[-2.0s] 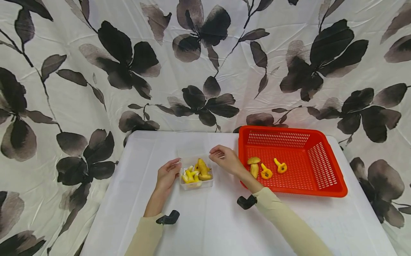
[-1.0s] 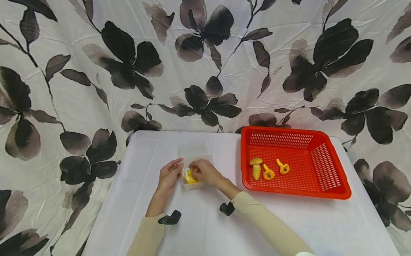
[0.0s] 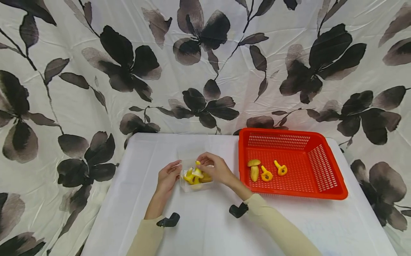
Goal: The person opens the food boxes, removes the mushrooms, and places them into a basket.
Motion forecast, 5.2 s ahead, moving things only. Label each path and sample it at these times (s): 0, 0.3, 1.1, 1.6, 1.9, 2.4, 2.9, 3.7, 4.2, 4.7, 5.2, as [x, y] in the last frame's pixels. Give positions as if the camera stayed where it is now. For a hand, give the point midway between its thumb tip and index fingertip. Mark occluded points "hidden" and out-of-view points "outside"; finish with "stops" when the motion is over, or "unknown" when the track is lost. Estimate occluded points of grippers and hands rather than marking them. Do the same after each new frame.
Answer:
small yellow chanterelle mushroom: [198, 171] [205, 168] [234, 159] [252, 150] [257, 146] [255, 149] [253, 154] stops
right hand: [192, 163] [201, 160] [231, 150] [250, 142] [254, 140] [252, 143] [250, 148] [254, 149] [249, 147] [240, 147] [225, 149]

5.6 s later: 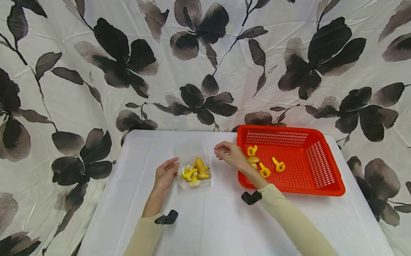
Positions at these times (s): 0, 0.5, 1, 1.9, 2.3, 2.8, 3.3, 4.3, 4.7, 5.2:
small yellow chanterelle mushroom: [194, 178] [194, 178] [193, 178] [198, 167] [212, 163] [230, 152] [245, 146] [260, 149] [261, 154] [261, 154]
right hand: [209, 151] [192, 164] [188, 174] [193, 158] [205, 151] [224, 141] [240, 135] [255, 141] [257, 146] [257, 147]

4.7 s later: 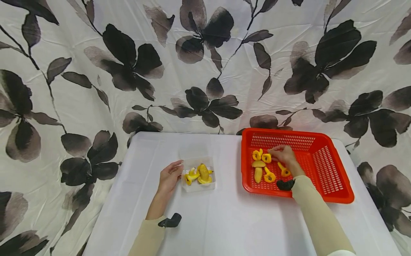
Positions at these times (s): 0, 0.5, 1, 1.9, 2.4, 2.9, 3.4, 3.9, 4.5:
large tan thick-stemmed mushroom: [204, 174] [204, 174] [204, 174] [204, 174] [204, 174] [204, 174] [201, 175] [202, 172] [214, 165]
right hand: [262, 150] [262, 150] [256, 145] [232, 147] [214, 152] [199, 160] [190, 173] [193, 163] [212, 153]

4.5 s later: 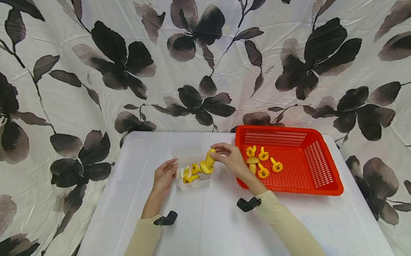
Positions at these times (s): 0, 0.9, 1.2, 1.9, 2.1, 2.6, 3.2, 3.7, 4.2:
large tan thick-stemmed mushroom: [208, 162] [244, 152] [254, 156] [256, 174] stops
right hand: [206, 150] [245, 141] [254, 146] [250, 162] [250, 162] [248, 156] [229, 150] [211, 151] [193, 157]

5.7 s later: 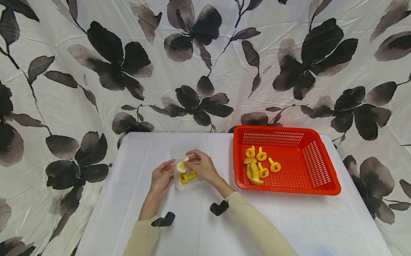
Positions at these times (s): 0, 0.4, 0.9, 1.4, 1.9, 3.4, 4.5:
pale white-capped mushroom: [182, 166] [192, 162] [206, 160] [223, 157] [247, 155] [270, 177] hidden
right hand: [180, 159] [188, 153] [203, 150] [222, 147] [246, 146] [263, 167] [236, 151]

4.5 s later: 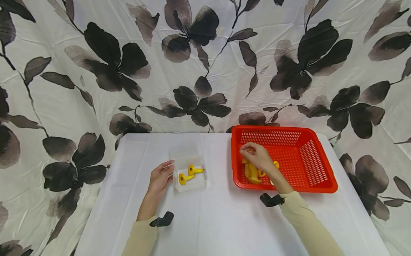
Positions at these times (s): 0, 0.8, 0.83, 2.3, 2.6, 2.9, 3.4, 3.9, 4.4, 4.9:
small yellow chanterelle mushroom: [185, 178] [185, 178] [185, 178] [183, 179] [184, 178] [187, 171] [199, 162] [218, 153] [242, 148] [259, 153]
right hand: [235, 151] [205, 151] [204, 151] [177, 176] [179, 173] [184, 168] [196, 159] [215, 150] [239, 146] [255, 152]

